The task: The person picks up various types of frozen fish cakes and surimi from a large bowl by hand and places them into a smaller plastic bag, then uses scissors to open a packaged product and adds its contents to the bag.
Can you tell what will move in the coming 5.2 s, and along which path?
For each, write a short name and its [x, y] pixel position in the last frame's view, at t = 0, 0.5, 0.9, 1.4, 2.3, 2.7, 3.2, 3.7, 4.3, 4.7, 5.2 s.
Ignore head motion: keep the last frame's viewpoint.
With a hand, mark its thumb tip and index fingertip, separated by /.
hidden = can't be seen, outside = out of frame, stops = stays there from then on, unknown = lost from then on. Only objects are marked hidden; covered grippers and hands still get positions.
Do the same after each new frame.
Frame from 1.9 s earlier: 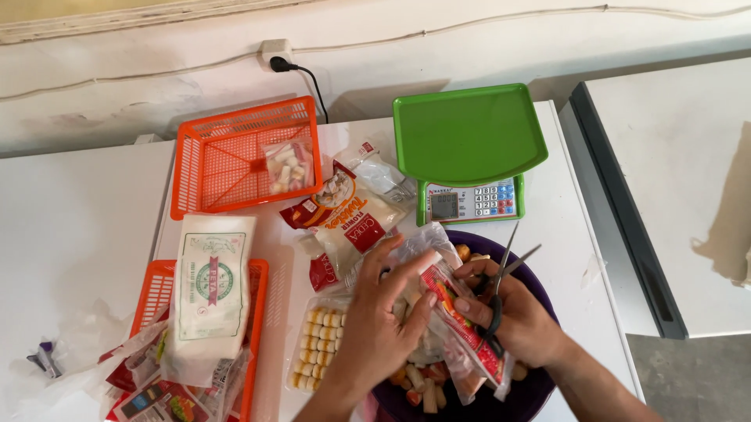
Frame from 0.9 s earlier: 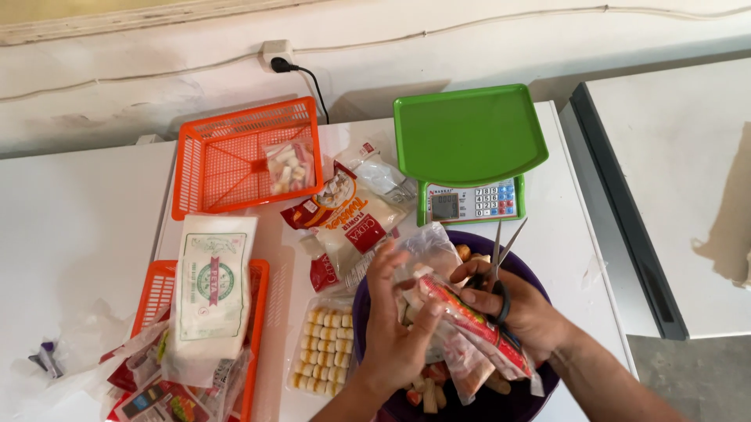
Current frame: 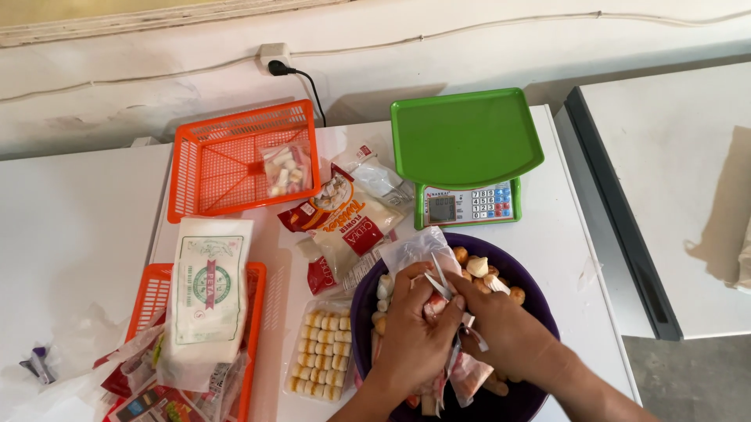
black-handled scissors: [453, 304] [466, 292] [457, 349] [456, 333] [461, 336] [461, 336] [462, 337] [484, 314] [521, 286] stops
red and clear crab stick package: [439, 328] [443, 339] [427, 314] [432, 319] [434, 322] [438, 326] [440, 329] [436, 325] [460, 289] [459, 285] [452, 294]
left hand: [459, 306]/[455, 295] [447, 308]/[428, 277] [411, 302]/[416, 268] [421, 304]/[412, 263] [421, 312]/[410, 258] [430, 316]/[419, 258] [431, 323]/[423, 261] [419, 310]/[399, 279] [443, 322]/[443, 299] [424, 308]/[423, 303] [338, 265]/[343, 259]
right hand: [469, 340]/[448, 276] [468, 329]/[451, 281] [453, 373]/[450, 326] [481, 376]/[452, 329] [485, 367]/[455, 331] [486, 369]/[450, 329] [471, 363]/[449, 330] [477, 334]/[459, 309] [484, 287]/[500, 255] [478, 290]/[499, 255] [476, 295]/[489, 262]

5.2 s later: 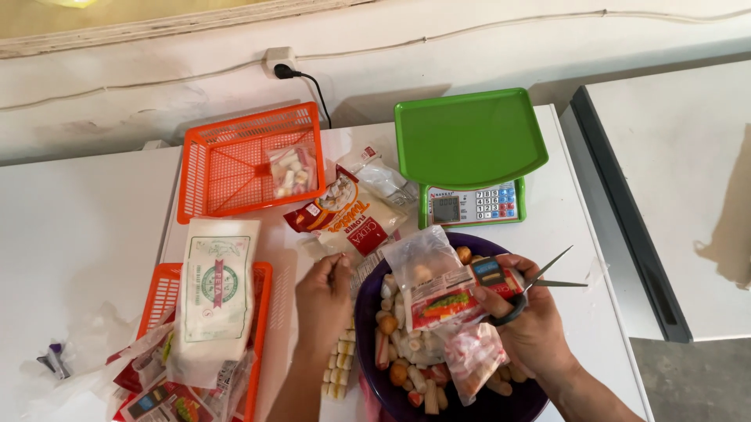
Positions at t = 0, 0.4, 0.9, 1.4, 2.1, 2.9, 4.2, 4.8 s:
black-handled scissors: [526, 286] [521, 283] [508, 270] [508, 267] [513, 263] [490, 290] [490, 280] [492, 303]
red and clear crab stick package: [460, 294] [458, 295] [453, 286] [463, 281] [471, 280] [465, 285] [465, 293] [469, 291]
left hand: [346, 264]/[351, 259] [341, 254]/[343, 244] [439, 318]/[436, 293] [441, 306]/[436, 299] [448, 308]/[444, 303] [452, 301]/[448, 291] [474, 357]/[467, 353] [456, 308]/[454, 294]
right hand: [484, 295]/[498, 262] [480, 292]/[491, 260] [466, 285]/[475, 249] [476, 275]/[480, 241] [484, 271]/[483, 239] [461, 314]/[456, 251] [472, 296]/[464, 286] [470, 327]/[465, 258]

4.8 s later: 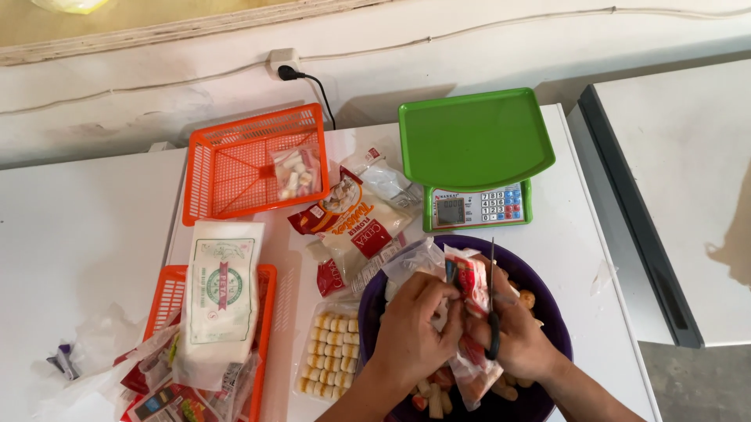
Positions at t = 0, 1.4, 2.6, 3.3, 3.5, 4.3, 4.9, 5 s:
black-handled scissors: [493, 305] [498, 293] [515, 275] [445, 270] [448, 284] [462, 288] [464, 306] [460, 309]
red and clear crab stick package: [469, 293] [473, 310] [470, 304] [407, 289] [409, 294] [418, 310] [423, 318] [424, 319]
left hand: [457, 310]/[454, 296] [447, 300]/[446, 292] [424, 295]/[421, 311] [385, 286]/[397, 269] [392, 292]/[400, 284] [421, 311]/[423, 304] [411, 303]/[415, 304] [410, 303]/[413, 300]
right hand: [471, 330]/[467, 261] [470, 319]/[466, 262] [495, 293]/[485, 286] [433, 294]/[419, 262] [431, 303]/[425, 280] [444, 301]/[436, 272] [439, 315]/[438, 287] [437, 321]/[437, 290]

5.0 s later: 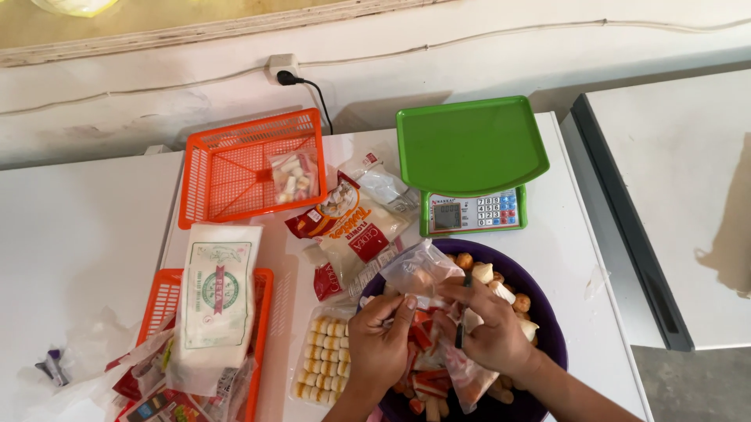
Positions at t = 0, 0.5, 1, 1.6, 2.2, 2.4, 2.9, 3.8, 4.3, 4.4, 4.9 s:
black-handled scissors: [462, 311] [457, 313] [441, 330] [455, 296] [482, 298] [470, 303] [460, 307] [486, 285] [488, 278] [491, 276] [494, 273]
red and clear crab stick package: [427, 320] [426, 320] [421, 323] [417, 309] [421, 298] [412, 302] [413, 307] [423, 311] [429, 306] [429, 303] [430, 299]
left hand: [413, 304]/[416, 302] [415, 307]/[415, 311] [410, 301]/[414, 305] [428, 334]/[402, 277] [397, 310]/[393, 294] [395, 311]/[389, 286] [384, 310]/[381, 294] [390, 323]/[396, 293] [384, 325]/[402, 296] [389, 311]/[400, 286] [390, 310]/[401, 286]
right hand: [439, 322]/[440, 291] [435, 330]/[435, 297] [428, 344]/[415, 310] [442, 311]/[438, 294] [456, 307]/[457, 283] [446, 317]/[444, 295] [440, 323]/[439, 299] [466, 322]/[470, 298] [469, 295]/[470, 282] [468, 293]/[471, 280] [470, 297]/[478, 282]

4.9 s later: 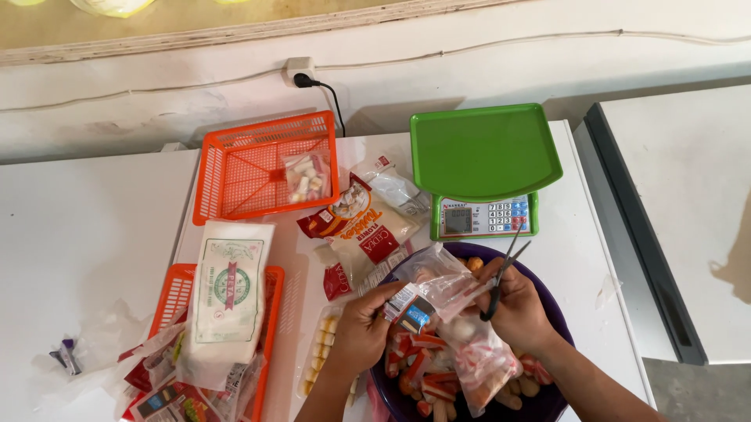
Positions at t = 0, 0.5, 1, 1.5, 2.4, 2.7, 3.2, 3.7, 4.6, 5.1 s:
black-handled scissors: [499, 277] [473, 298] [474, 275] [467, 280] [475, 277] [481, 272] [486, 270] [486, 274] [486, 278] [455, 312]
red and clear crab stick package: [434, 300] [429, 305] [431, 299] [423, 303] [428, 296] [431, 296] [439, 299] [426, 295] [428, 289] [417, 273]
left hand: [395, 310]/[407, 287] [400, 317]/[411, 292] [389, 306]/[403, 287] [387, 308]/[393, 293] [391, 299]/[397, 289] [401, 315]/[407, 291] [413, 314]/[418, 308] [416, 324]/[412, 292] [410, 306]/[408, 299] [419, 305]/[404, 305]
right hand: [474, 300]/[482, 285] [449, 320]/[448, 280] [455, 280]/[432, 277] [442, 300]/[451, 290] [449, 291]/[462, 287] [453, 284]/[457, 277] [466, 281]/[468, 269] [461, 284]/[460, 282] [458, 280]/[465, 276] [427, 332]/[425, 306]

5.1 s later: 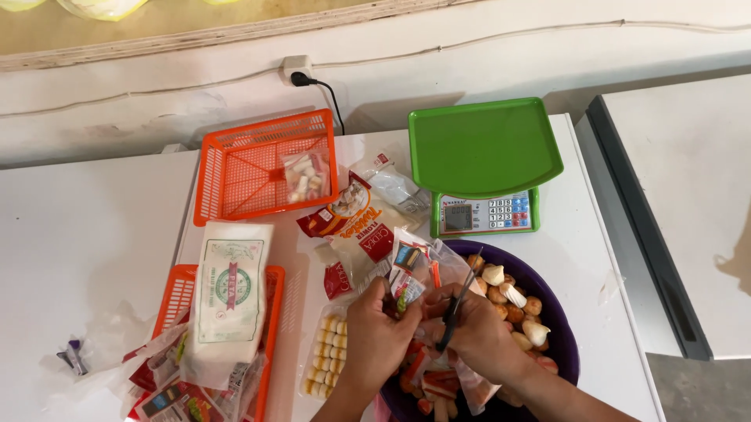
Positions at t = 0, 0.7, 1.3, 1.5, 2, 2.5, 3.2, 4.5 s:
black-handled scissors: [455, 311] [463, 298] [461, 308] [455, 309] [455, 305] [466, 297] stops
red and clear crab stick package: [417, 272] [427, 275] [425, 288] [420, 288] [423, 312] [419, 305] [423, 318] [422, 319]
left hand: [418, 304]/[404, 304] [414, 319]/[412, 286] [412, 310]/[413, 287] [410, 304]/[408, 292] [421, 311]/[422, 287] [418, 303]/[415, 289] [414, 304]/[413, 290] [414, 312]/[412, 301]
right hand: [427, 331]/[425, 305] [433, 315]/[434, 309] [430, 328]/[437, 307] [421, 336]/[430, 312] [429, 313]/[427, 320] [439, 307]/[437, 303] [443, 313]/[440, 302] [437, 313]/[439, 304]

